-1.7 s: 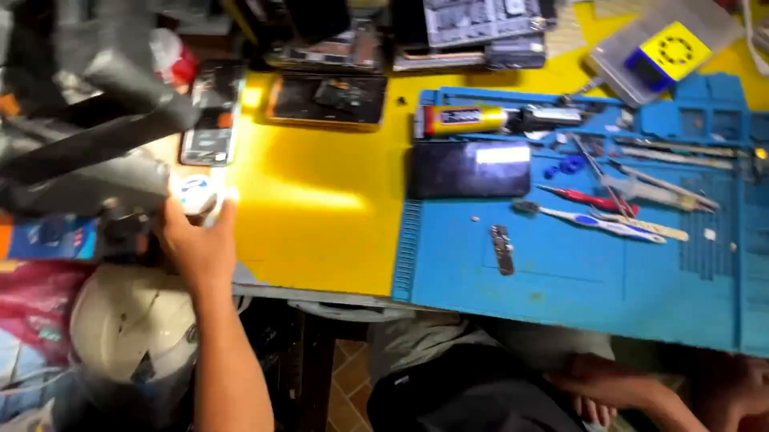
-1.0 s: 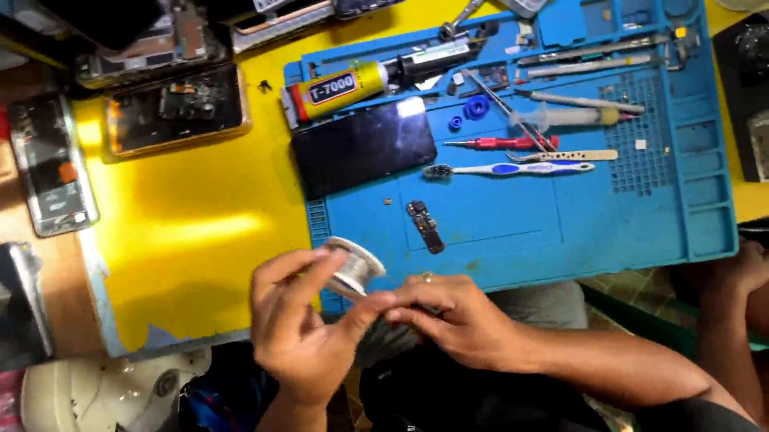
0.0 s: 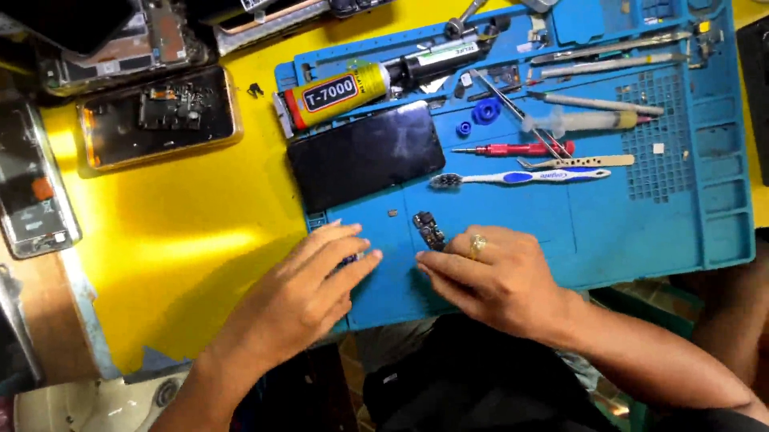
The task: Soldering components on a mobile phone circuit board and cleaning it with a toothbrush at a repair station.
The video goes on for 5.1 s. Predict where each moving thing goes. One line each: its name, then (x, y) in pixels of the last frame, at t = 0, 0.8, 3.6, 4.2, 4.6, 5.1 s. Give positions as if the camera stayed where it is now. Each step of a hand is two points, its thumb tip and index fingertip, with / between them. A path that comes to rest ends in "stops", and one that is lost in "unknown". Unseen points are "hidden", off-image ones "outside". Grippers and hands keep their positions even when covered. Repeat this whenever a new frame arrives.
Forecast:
spool of solder wire: (345, 256) (321, 246) hidden (303, 236) stops
soldering iron with blue handle: hidden hidden outside outside (591, 344) (455, 317)
left hand: (344, 280)/(375, 257) (342, 274)/(370, 240) unknown
right hand: (423, 270)/(421, 258) (438, 261)/(437, 252) outside outside (604, 383)/(586, 336) (626, 395)/(573, 368)

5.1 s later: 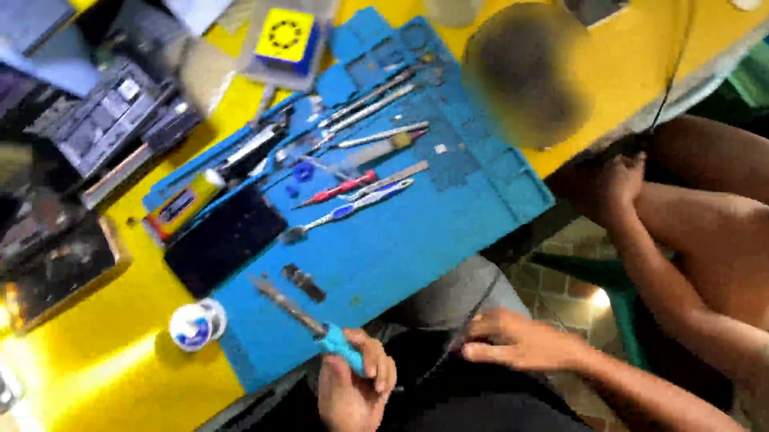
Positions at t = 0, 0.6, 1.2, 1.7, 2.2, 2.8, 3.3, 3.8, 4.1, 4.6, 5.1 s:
soldering iron with blue handle: (336, 343) (400, 330) (467, 291) (527, 232) (523, 229) (523, 229) (530, 220) (531, 223) (522, 230) (528, 225) (528, 226)
silver craft knife: (384, 134) (337, 128) (436, 94) (635, 164) (630, 160) (629, 159) (638, 152) (630, 156) (641, 152) (629, 156) (642, 148)
left hand: (336, 355)/(365, 342) (400, 338)/(426, 328) (466, 298)/(486, 302) (521, 240)/(533, 250) (522, 233)/(518, 262) (514, 236)/(521, 238) (526, 233)/(517, 259) (522, 233)/(528, 248) (519, 242)/(519, 255) (520, 239)/(526, 246) (529, 241)/(526, 240)
right hand: (473, 358)/(448, 350) (349, 136)/(362, 137) (438, 92)/(443, 88) (651, 156)/(648, 149) (655, 146)/(633, 147) (658, 142)/(636, 141) (661, 141)/(640, 139) (657, 141)/(636, 140) (657, 138)/(641, 137) stops

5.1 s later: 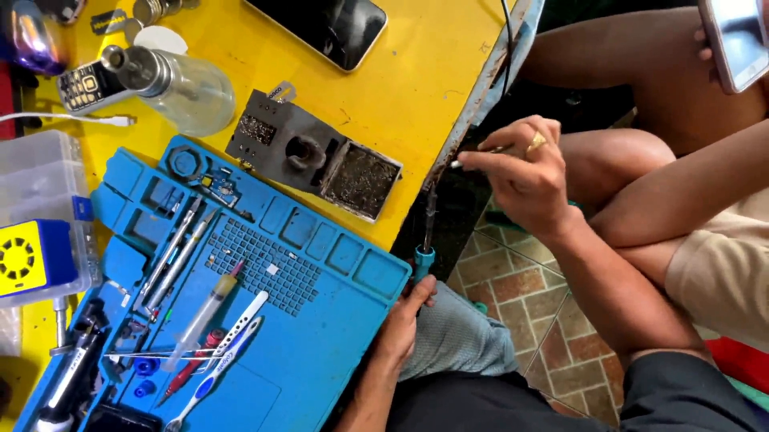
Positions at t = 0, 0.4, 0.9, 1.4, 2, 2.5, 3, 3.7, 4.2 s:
soldering iron with blue handle: (424, 258) (425, 256) (424, 259) (444, 272) outside outside outside outside outside
silver craft knife: (477, 157) (469, 162) (478, 161) (506, 135) (266, 239) stops
left hand: (430, 276)/(430, 271) (427, 277)/(430, 267) (432, 276)/(429, 273) (448, 295)/(436, 276) outside outside outside outside outside
right hand: (477, 149)/(457, 164) (473, 155)/(454, 169) (480, 153)/(460, 166) (511, 137)/(506, 133) (241, 347)/(220, 344) outside outside outside outside

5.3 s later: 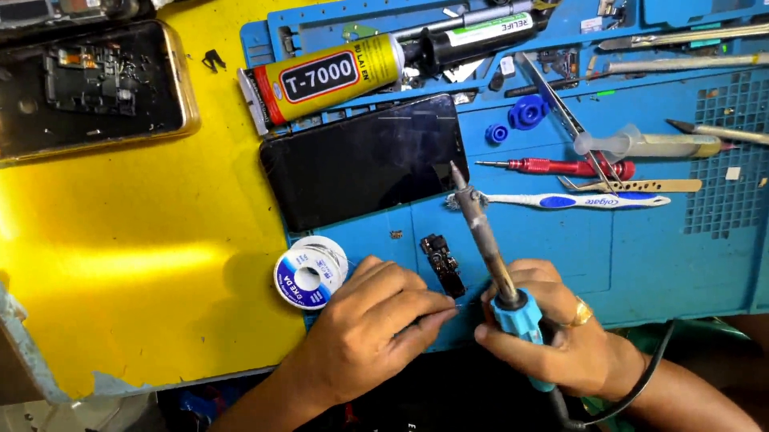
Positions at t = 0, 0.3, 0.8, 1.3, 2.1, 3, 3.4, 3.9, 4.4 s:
soldering iron with blue handle: (517, 316) (558, 349) (557, 366) (548, 363) (542, 363) (539, 363) (537, 362) (538, 363) (578, 369)
left hand: (453, 310)/(449, 301) (426, 277)/(429, 294) (426, 268)/(429, 288) (432, 267)/(434, 283) (443, 262)/(438, 279) (433, 264)/(438, 278) (433, 267)/(438, 278) (429, 268)/(435, 279) (424, 269)/(431, 282)
right hand: (485, 341)/(492, 309) (574, 399)/(548, 369) (560, 383)/(546, 373) (552, 383)/(535, 373) (548, 400)/(529, 376) (538, 393)/(523, 376) (536, 398)/(520, 375) (536, 392)/(519, 378) (584, 402)/(592, 351)

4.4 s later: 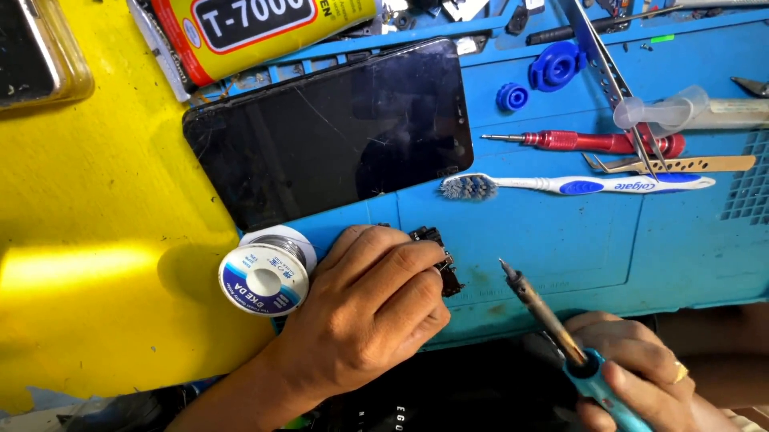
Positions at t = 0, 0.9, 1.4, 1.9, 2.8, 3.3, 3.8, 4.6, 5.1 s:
soldering iron with blue handle: (589, 372) (550, 365) (545, 360) stops
right hand: (592, 405)/(609, 357) (543, 385)/(531, 382) (540, 387)/(528, 377) (546, 387)/(528, 378) (544, 387)/(530, 376) (545, 398)/(529, 375) stops

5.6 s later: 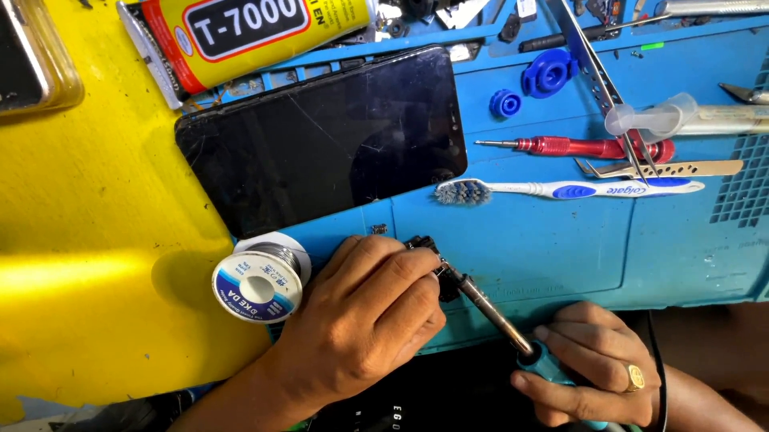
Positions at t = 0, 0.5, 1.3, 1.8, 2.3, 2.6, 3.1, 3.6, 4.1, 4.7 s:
right hand: (536, 398)/(519, 377) (545, 399)/(527, 382) (535, 399)/(519, 375) (547, 409)/(526, 378) (538, 398)/(522, 376) (549, 409)/(528, 379) (537, 394)/(521, 375) (538, 398)/(521, 374) (542, 398)/(522, 376) (543, 404)/(520, 374)

